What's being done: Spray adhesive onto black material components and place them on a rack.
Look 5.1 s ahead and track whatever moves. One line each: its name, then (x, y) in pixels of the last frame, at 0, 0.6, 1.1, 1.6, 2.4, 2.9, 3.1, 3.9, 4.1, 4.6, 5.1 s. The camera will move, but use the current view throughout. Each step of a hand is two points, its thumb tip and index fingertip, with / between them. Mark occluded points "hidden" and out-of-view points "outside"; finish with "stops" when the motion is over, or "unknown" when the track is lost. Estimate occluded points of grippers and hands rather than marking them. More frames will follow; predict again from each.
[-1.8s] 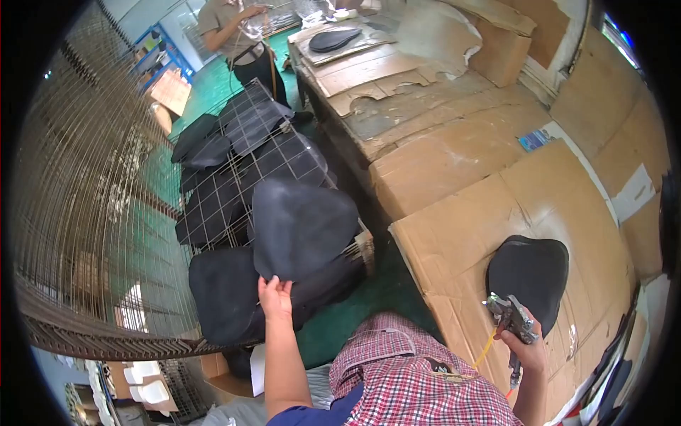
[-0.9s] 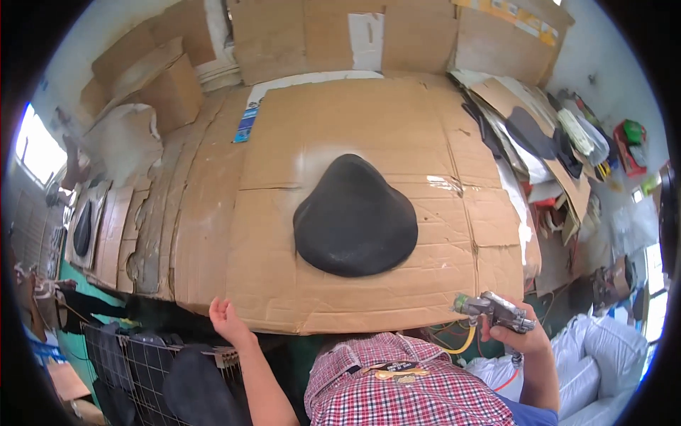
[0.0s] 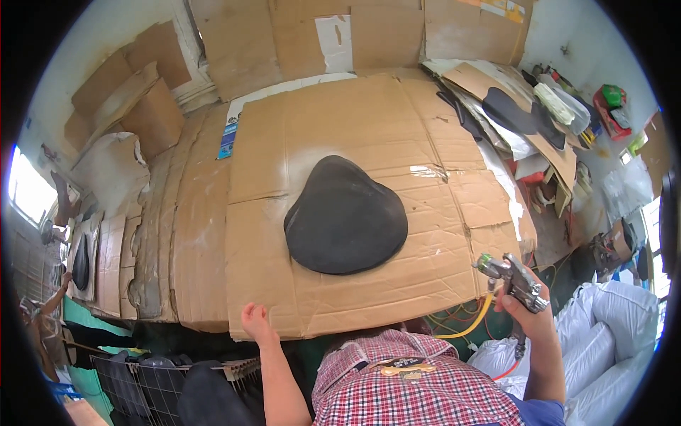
metal spray gun: (515, 280) (494, 276) (504, 307) (525, 298) (507, 269) (441, 278) (413, 292) (349, 340) (381, 307) (488, 265) (474, 220)
black saddle-shaped fabric piece: (345, 218) (345, 218) (345, 218) (343, 213) (348, 200) (247, 264) (223, 350) outside stops
left hand: (260, 308)/(253, 303) (282, 280)/(277, 276) (297, 252)/(287, 245) (301, 247)/(296, 246) (310, 216)/(299, 202) (211, 286)/(192, 267) (179, 371)/(162, 363) outside (189, 422)/outside (304, 226)/(298, 220) (442, 138)/(442, 137)
right hand: (503, 300)/(504, 266) (483, 297)/(484, 258) (506, 321)/(501, 285) (520, 318)/(519, 286) (499, 290)/(500, 255) (436, 308)/(424, 279) (417, 324)/(400, 298) (350, 373)/(327, 343) (378, 338)/(361, 307) (482, 277)/(486, 250) (493, 174)/(496, 168)

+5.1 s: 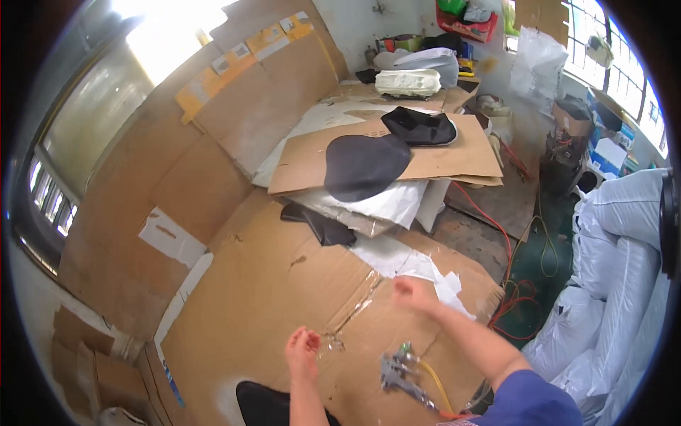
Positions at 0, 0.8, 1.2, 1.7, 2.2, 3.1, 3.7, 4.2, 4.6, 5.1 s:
black saddle-shaped fabric piece: (365, 165) (310, 230) (308, 411) outside hidden hidden hidden hidden hidden hidden
left hand: (302, 332)/(302, 329) (329, 331)/(340, 326) outside/(292, 420) unknown
right hand: (392, 302)/(392, 284) (320, 244)/(323, 251) (324, 413)/(319, 410) outside unknown

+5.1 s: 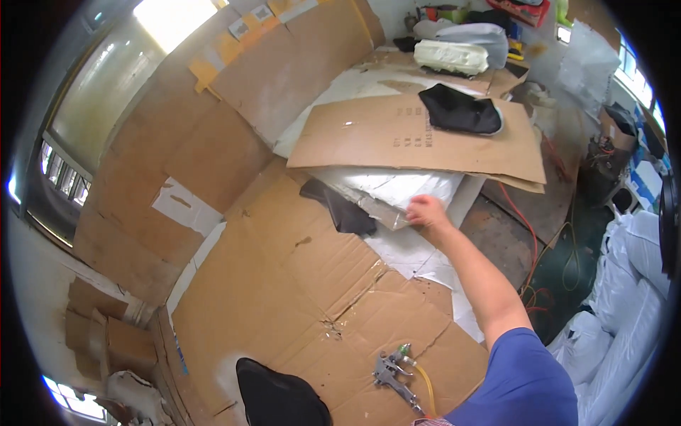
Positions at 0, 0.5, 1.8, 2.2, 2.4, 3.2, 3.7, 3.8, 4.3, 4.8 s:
black saddle-shaped fabric piece: (340, 209) (339, 212) (358, 340) (366, 366) (374, 359) outside outside hidden hidden hidden
left hand: outside (281, 399)/(281, 396) (326, 390)/(325, 389) (326, 419)/(326, 406) (318, 412)/(315, 402) outside unknown
right hand: (404, 208)/(403, 205) (348, 235)/(345, 233) (401, 304)/(399, 302) (413, 324)/(409, 313) (413, 328)/(405, 316) (364, 386)/(358, 385) outside unknown

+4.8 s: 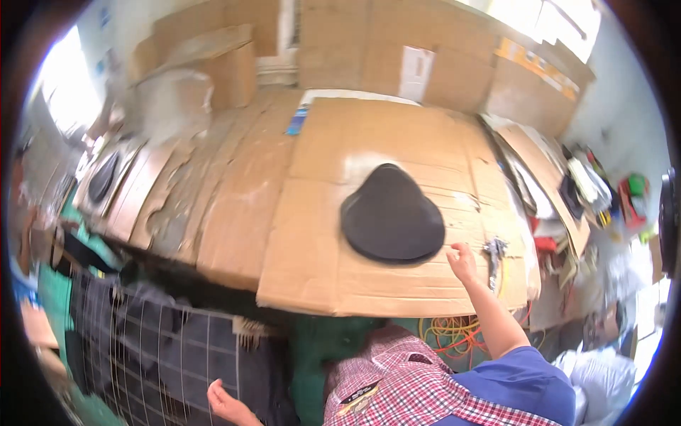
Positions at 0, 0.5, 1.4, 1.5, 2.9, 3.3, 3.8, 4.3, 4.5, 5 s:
metal spray gun: (495, 256) (500, 249) (532, 265) (543, 279) (550, 280) (563, 251) (560, 270) (570, 253) (564, 275) (543, 259)
black saddle-shaped fabric piece: (392, 217) (392, 217) (392, 217) (392, 217) (392, 217) (392, 217) (392, 217) (407, 225) (408, 225) (430, 204)
left hand: (217, 389)/(220, 385) (353, 266)/(344, 262) (361, 330)/(361, 337) (357, 338)/(355, 347) (339, 287)/(337, 289) (352, 267)/(349, 265) (368, 251)/(362, 249) (367, 247)/(363, 246) (370, 248)/(361, 245) (399, 191)/(393, 177)
right hand: (442, 256)/(448, 248) (489, 274)/(501, 255) (523, 288)/(524, 263) (532, 299)/(535, 274) (541, 304)/(538, 276) (553, 274)/(551, 251) (555, 291)/(550, 270) (563, 276)/(559, 256) (561, 296)/(554, 275) (534, 280)/(528, 262)

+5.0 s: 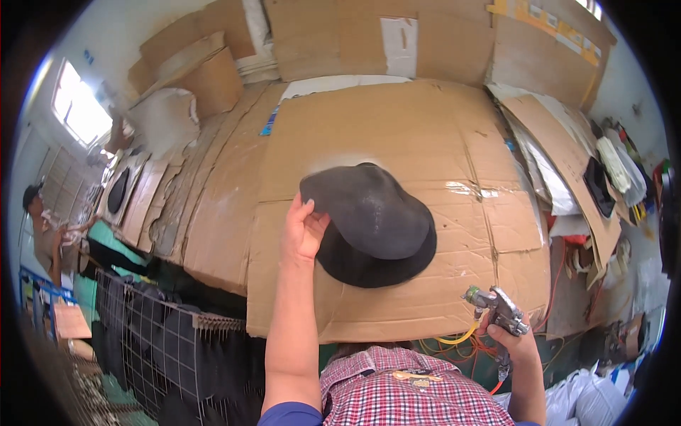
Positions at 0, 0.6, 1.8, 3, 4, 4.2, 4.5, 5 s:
metal spray gun: (498, 308) (392, 295) (492, 319) (503, 342) (489, 355) (514, 348) (526, 319) (514, 324)
black saddle-shaped fabric piece: (368, 210) (165, 303) (191, 357) stops
black saddle-shaped fabric piece: (375, 268) (375, 268) (375, 268) (375, 268) (375, 268) (375, 268) (374, 225) (371, 225)
left hand: (310, 205)/(307, 187) (141, 305)/(135, 286) (180, 348)/(168, 355) (248, 295)/(234, 287) (325, 259)/(317, 252) (323, 257)/(318, 257) (323, 253)/(321, 254) (317, 264)/(314, 262)
right hand: (487, 329)/(491, 297) (388, 312)/(384, 297) (477, 334)/(485, 307) (482, 360)/(498, 325) (482, 372)/(488, 338) (500, 366)/(510, 331) (507, 342)/(520, 305) (504, 339)/(509, 307)

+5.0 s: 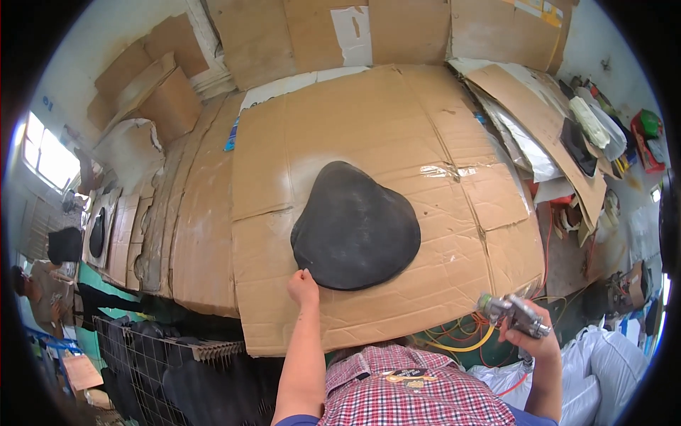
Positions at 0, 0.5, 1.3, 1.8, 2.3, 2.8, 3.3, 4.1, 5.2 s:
metal spray gun: (516, 314) (377, 283) (355, 260) (330, 306) (272, 343) (295, 336) (477, 336) (504, 353) (529, 330)
black saddle-shaped fabric piece: (354, 228) (361, 219) (311, 178) (156, 317) (139, 425) (147, 354) stops
left hand: (307, 273)/(303, 271) (310, 236)/(310, 238) (241, 187)/(245, 164) (112, 335)/(103, 312) outside (163, 418)/(166, 414) (189, 305)/(189, 300) (238, 302)/(233, 296) (311, 270)/(304, 271)
right hand: (507, 331)/(509, 297) (382, 295)/(370, 276) (354, 269)/(348, 243) (332, 321)/(321, 301) (281, 356)/(274, 349) (295, 353)/(288, 327) (458, 359)/(465, 320) (489, 372)/(499, 336) (510, 356)/(519, 318)

